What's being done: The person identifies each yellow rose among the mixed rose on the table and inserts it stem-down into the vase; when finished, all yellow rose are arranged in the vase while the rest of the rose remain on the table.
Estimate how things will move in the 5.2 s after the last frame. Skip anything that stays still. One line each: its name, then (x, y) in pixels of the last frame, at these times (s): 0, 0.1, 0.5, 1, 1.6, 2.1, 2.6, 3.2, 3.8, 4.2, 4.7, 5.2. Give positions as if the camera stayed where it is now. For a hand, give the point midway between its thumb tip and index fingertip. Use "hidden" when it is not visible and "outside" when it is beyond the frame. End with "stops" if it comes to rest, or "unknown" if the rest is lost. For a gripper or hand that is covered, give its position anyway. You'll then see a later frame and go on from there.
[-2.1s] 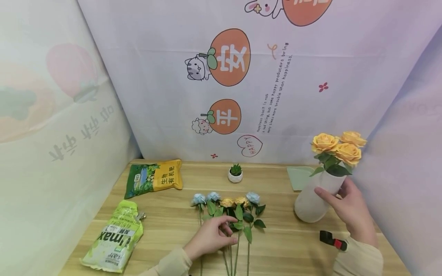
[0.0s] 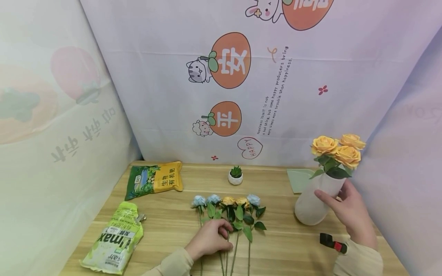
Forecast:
yellow rose: (228, 202) (228, 201) (228, 187) (230, 160) (256, 123) (288, 102) (321, 84) (317, 88) (309, 105) (301, 114) (309, 125) (316, 129)
left hand: (238, 240) (237, 239) (238, 225) (242, 201) (268, 171) (303, 157) (339, 143) (337, 139) (333, 149) (328, 155) (329, 165) (330, 171)

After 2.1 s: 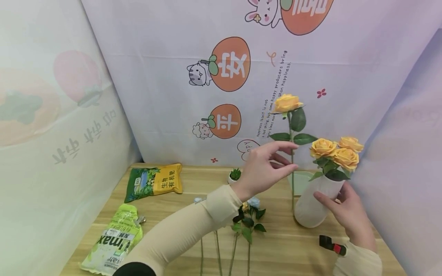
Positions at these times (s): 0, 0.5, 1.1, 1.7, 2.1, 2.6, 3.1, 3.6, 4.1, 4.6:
yellow rose: (287, 104) (320, 87) (315, 91) (308, 108) (300, 117) (308, 127) (315, 132) (314, 136) stops
left hand: (302, 159) (337, 145) (336, 141) (331, 151) (327, 157) (328, 167) (329, 173) (325, 172) (307, 182) (282, 192)

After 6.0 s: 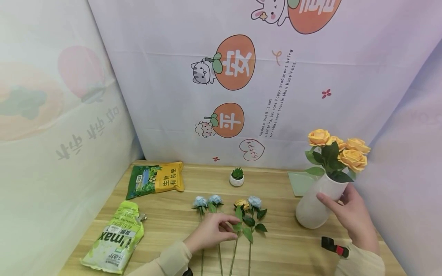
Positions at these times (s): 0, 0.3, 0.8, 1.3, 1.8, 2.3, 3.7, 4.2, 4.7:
yellow rose: (242, 205) (242, 205) (242, 205) (241, 204) (239, 204) (240, 203) (238, 179) (240, 162) (254, 143)
left hand: (244, 230) (243, 236) (245, 245) (246, 247) (246, 247) (242, 245) (244, 222) (248, 206) (262, 191)

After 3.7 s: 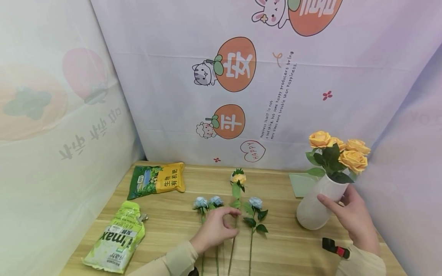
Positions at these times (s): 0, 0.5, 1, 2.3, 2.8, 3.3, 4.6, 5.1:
yellow rose: (239, 179) (241, 163) (255, 144) (295, 99) (294, 106) (309, 112) (323, 143) (340, 167)
left hand: (244, 223) (248, 207) (263, 192) (322, 152) (330, 151) (333, 154) (337, 180) (328, 168)

